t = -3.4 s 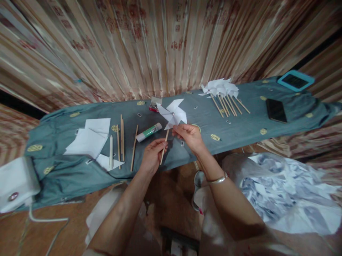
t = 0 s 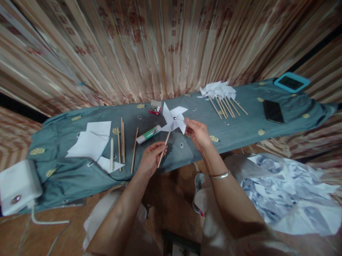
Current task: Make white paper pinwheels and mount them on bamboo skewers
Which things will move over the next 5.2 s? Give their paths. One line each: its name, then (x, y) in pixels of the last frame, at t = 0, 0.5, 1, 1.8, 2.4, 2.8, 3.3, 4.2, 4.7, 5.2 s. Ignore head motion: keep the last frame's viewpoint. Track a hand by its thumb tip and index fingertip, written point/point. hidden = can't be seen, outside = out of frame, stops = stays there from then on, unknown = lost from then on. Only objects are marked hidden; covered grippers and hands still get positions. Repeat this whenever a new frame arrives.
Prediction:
white paper pinwheel on bamboo skewer: (174, 122) (173, 120) (172, 120) (173, 121) (175, 122) (173, 120) (173, 120) (180, 115) (187, 120) (188, 121)
left hand: (169, 146)/(166, 144) (169, 145)/(165, 144) (168, 145)/(165, 143) (169, 146)/(165, 144) (171, 146)/(167, 145) (170, 145)/(166, 144) (169, 145)/(165, 143) (178, 141)/(176, 139) (184, 146)/(179, 145) (184, 146)/(180, 145)
right hand: (185, 119)/(187, 125) (183, 120)/(183, 126) (179, 123)/(179, 128) (194, 117)/(192, 122) (186, 121)/(186, 123) (181, 123)/(182, 125) (178, 125)/(179, 128) (174, 130)/(175, 134) (196, 116)/(194, 120) (193, 120)/(194, 121)

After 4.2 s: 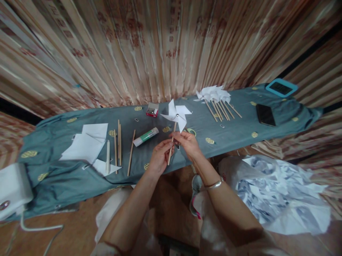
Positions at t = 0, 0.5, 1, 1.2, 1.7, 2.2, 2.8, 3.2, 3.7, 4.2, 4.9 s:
white paper pinwheel on bamboo skewer: (176, 118) (184, 123) (185, 124) (184, 124) (183, 123) (183, 123) (180, 122) (176, 121) (179, 125) (176, 124) (174, 123)
left hand: (175, 144)/(173, 141) (180, 149)/(176, 147) (180, 149)/(177, 147) (181, 149)/(177, 147) (180, 148)/(176, 146) (178, 147)/(175, 146) (177, 146)/(174, 144) (173, 147)/(169, 145) (174, 151)/(170, 149) (172, 149)/(169, 147) (171, 148)/(168, 146)
right hand: (171, 133)/(172, 137) (192, 119)/(191, 123) (189, 122)/(190, 124) (189, 122)/(190, 125) (189, 122)/(190, 124) (187, 122)/(190, 126) (183, 125)/(184, 130) (197, 120)/(197, 126) (192, 119)/(191, 124) (188, 122)/(189, 128) (181, 125)/(183, 130)

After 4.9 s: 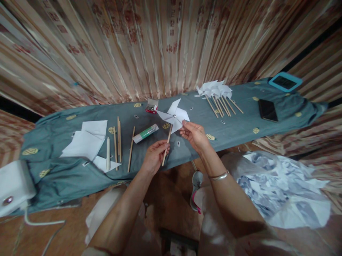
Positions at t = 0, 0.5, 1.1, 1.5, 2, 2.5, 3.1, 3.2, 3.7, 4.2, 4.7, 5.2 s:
white paper pinwheel on bamboo skewer: (174, 119) (173, 119) (180, 123) (179, 122) (177, 121) stops
right hand: (181, 121)/(182, 126) (176, 124)/(176, 131) (192, 115)/(192, 119) (188, 118)/(189, 121) (185, 120)/(186, 123) (182, 120)/(185, 123) (179, 122)/(181, 124) (179, 122)/(181, 124) (176, 124)/(178, 124) (190, 114)/(185, 119) (185, 118)/(185, 121) (181, 120)/(183, 123)

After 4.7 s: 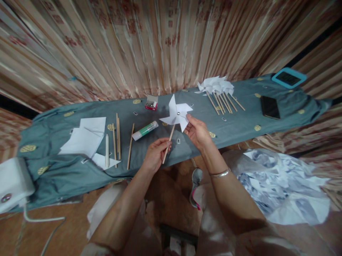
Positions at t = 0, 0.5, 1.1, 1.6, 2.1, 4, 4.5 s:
white paper pinwheel on bamboo skewer: (177, 117) (176, 116) (173, 111) (172, 112) (173, 107) hidden (194, 90)
left hand: (173, 142)/(169, 141) (173, 142)/(169, 140) (172, 140)/(168, 138) (171, 140)/(168, 138) (173, 139)/(171, 137) (163, 153)/(163, 151) (128, 244)/(143, 246)
right hand: (185, 114)/(185, 118) (181, 116)/(183, 120) (182, 116)/(181, 122) (178, 119)/(179, 121) (170, 131)/(172, 133) unknown

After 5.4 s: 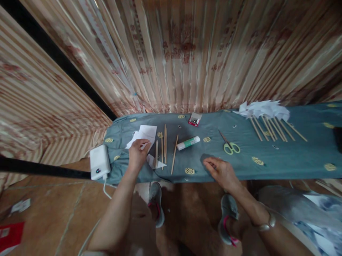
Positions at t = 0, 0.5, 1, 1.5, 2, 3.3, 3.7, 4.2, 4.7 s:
white square paper sheet: (140, 141) (141, 142) (141, 142) (142, 143) (175, 141) (202, 158) stops
left hand: (150, 144)/(150, 144) (146, 147)/(145, 143) (141, 145)/(142, 147) (142, 144)/(142, 146) (166, 145)/(163, 145) (198, 165)/(198, 164) (195, 161)/(196, 158) (205, 177)/(209, 165) (204, 179)/(208, 165)
right hand: (205, 163)/(202, 164) (203, 165)/(200, 167) (201, 166)/(199, 167) (201, 166)/(199, 168) (210, 160)/(207, 156) (209, 164)/(207, 164) (209, 158)/(209, 160) stops

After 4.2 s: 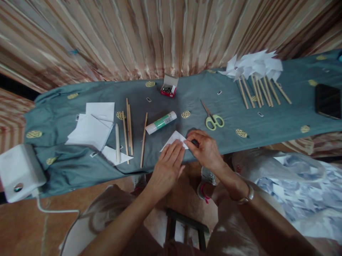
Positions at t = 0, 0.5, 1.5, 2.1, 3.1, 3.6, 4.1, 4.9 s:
white square paper sheet: (175, 143) (174, 143) (177, 143) (176, 145) (187, 151) (184, 147) stops
left hand: (182, 164)/(186, 149) (182, 166)/(185, 149) (163, 168)/(163, 156) (174, 161)/(183, 147) (181, 162)/(183, 158) (177, 157)/(178, 146) (184, 166)/(194, 153) (185, 168)/(189, 152)
right hand: (185, 140)/(186, 143) (184, 141)/(185, 142) (197, 144)/(191, 139) (188, 154)/(183, 154) (199, 154)/(193, 154) (193, 146)/(190, 143) (191, 145)/(189, 142) (191, 144)/(189, 139)

